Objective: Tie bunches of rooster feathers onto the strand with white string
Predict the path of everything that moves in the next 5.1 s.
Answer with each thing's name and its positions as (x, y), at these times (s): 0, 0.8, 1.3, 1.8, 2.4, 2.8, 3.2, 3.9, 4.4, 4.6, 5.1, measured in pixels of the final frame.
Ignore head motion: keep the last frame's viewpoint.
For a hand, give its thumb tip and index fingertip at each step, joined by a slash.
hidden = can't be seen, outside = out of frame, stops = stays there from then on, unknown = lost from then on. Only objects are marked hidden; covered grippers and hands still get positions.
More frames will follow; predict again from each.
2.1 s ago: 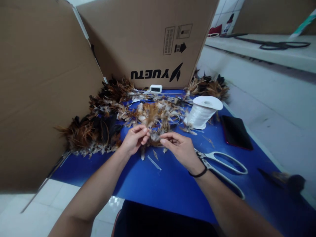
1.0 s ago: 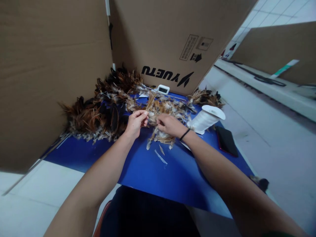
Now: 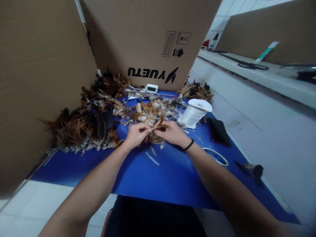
small bunch of brown rooster feathers: (157, 125) (161, 122) (163, 122) (163, 123) (163, 123) (164, 124) (161, 123) (133, 108) (141, 113) (149, 115) (153, 119)
left hand: (153, 130)/(152, 133) (156, 130)/(155, 132) (159, 132)/(157, 135) (159, 133)/(158, 136) (160, 134)/(158, 136) (160, 134)/(159, 137) (158, 132)/(156, 135) (136, 116)/(135, 118) (142, 119)/(140, 122) (148, 124)/(145, 126) (149, 124)/(146, 126)
right hand: (157, 131)/(153, 131) (159, 132)/(158, 130) (164, 129)/(162, 131) (164, 129)/(162, 130) (164, 129)/(163, 131) (163, 132)/(162, 133) (164, 129)/(162, 129) (152, 125)/(153, 128) (156, 123)/(157, 126) (155, 125)/(156, 129) (157, 128)/(158, 129)

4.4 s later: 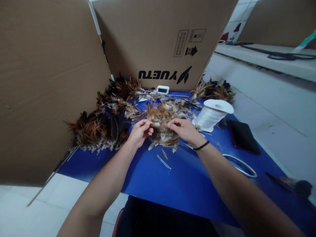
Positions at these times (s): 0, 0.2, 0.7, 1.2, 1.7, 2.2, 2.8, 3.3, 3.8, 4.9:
small bunch of brown rooster feathers: (152, 115) (161, 118) (164, 121) (174, 129) (176, 131) (178, 132) (177, 132) (178, 132) (175, 130) (181, 133)
left hand: (152, 122)/(150, 125) (159, 126)/(156, 128) (160, 126)/(156, 128) (168, 133)/(165, 137) (170, 137)/(169, 140) (173, 140)/(170, 144) (174, 140)/(170, 145) (174, 141)/(171, 146) (171, 138)/(168, 142) (172, 139)/(171, 139)
right hand: (168, 125)/(169, 129) (166, 127)/(168, 132) (169, 130)/(170, 132) (179, 139)/(180, 144) (181, 139)/(182, 142) (177, 139)/(176, 140) (179, 139)/(177, 137) (184, 139)/(176, 139) (180, 137)/(180, 130) (175, 139)/(174, 140)

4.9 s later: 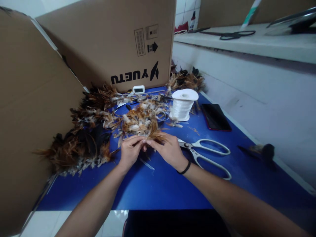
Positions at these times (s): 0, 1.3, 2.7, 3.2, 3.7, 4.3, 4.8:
left hand: (147, 141)/(147, 141) (151, 143)/(152, 148) (150, 142)/(151, 145) (151, 145)/(152, 143) (151, 143)/(151, 145) (150, 144)/(151, 150) (148, 141)/(148, 144)
right hand: (148, 141)/(148, 142) (150, 142)/(151, 149) (149, 140)/(151, 145) (149, 137)/(156, 143) (148, 138)/(154, 144) (149, 141)/(150, 143) (147, 144)/(150, 143)

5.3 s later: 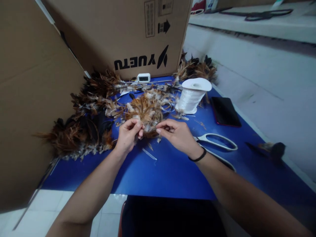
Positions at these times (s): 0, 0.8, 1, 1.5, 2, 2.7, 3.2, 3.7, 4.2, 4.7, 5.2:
small bunch of brown rooster feathers: (142, 113) (131, 109) (136, 109) (145, 114) (146, 114) (145, 112) (152, 118) (153, 119) (153, 119) (152, 119) (134, 110)
left hand: (143, 124)/(141, 126) (134, 119)/(132, 121) (137, 121)/(135, 123) (144, 124)/(143, 127) (145, 125)/(144, 127) (145, 124)/(144, 128) (150, 128)/(150, 133) (152, 131)/(152, 134) (152, 130)/(152, 136) (148, 127)/(148, 131) (137, 120)/(136, 123)
right hand: (158, 130)/(156, 129) (151, 135)/(151, 138) (154, 133)/(154, 134) (157, 133)/(158, 135) (160, 135)/(159, 137) (159, 129)/(152, 125) (155, 129)/(150, 130) (155, 129)/(151, 129) (154, 130)/(151, 131) (156, 126)/(155, 123) (162, 132)/(160, 134)

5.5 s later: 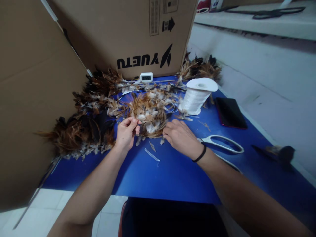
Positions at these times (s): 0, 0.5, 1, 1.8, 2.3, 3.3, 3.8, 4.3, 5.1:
small bunch of brown rooster feathers: (135, 109) (155, 123) (159, 123) (159, 122) (158, 122) (158, 122) (158, 122) (159, 123) (160, 124)
left hand: (140, 118)/(137, 122) (153, 129)/(151, 133) (157, 133)/(154, 136) (155, 132)/(154, 136) (156, 133)/(156, 137) (156, 133)/(156, 137) (156, 133)/(155, 137) (157, 134)/(155, 139) (157, 135)/(157, 140)
right hand: (165, 134)/(167, 138) (164, 132)/(163, 134) (164, 128)/(166, 129) (159, 129)/(159, 132) (161, 127)/(159, 128) (162, 127)/(159, 126) (160, 129)/(159, 127) (163, 130)/(159, 132) (165, 130)/(159, 129)

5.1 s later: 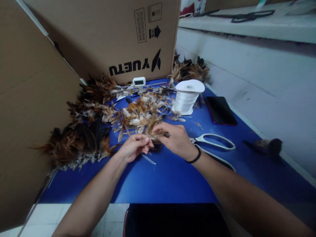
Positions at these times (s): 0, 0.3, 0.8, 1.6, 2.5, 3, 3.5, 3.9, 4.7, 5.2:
small bunch of brown rooster feathers: (153, 128) (151, 127) (147, 122) (146, 120) (155, 126) (155, 126) (156, 127) (157, 127) (158, 128) (146, 119)
left hand: (151, 139)/(151, 144) (149, 137)/(149, 141) (144, 133)/(145, 135) (143, 130)/(145, 133) (145, 133)/(147, 135) (145, 133)/(147, 134) (146, 135)/(148, 135) (146, 135)/(149, 135) (147, 137)/(150, 136) (144, 131)/(147, 135)
right hand: (158, 133)/(152, 133) (155, 134)/(152, 130) (152, 143)/(152, 145) (150, 136)/(154, 140) (156, 134)/(161, 138) (156, 134)/(162, 139) (156, 135)/(162, 140) (154, 135)/(161, 140) (153, 135)/(162, 141) (150, 135)/(151, 133)

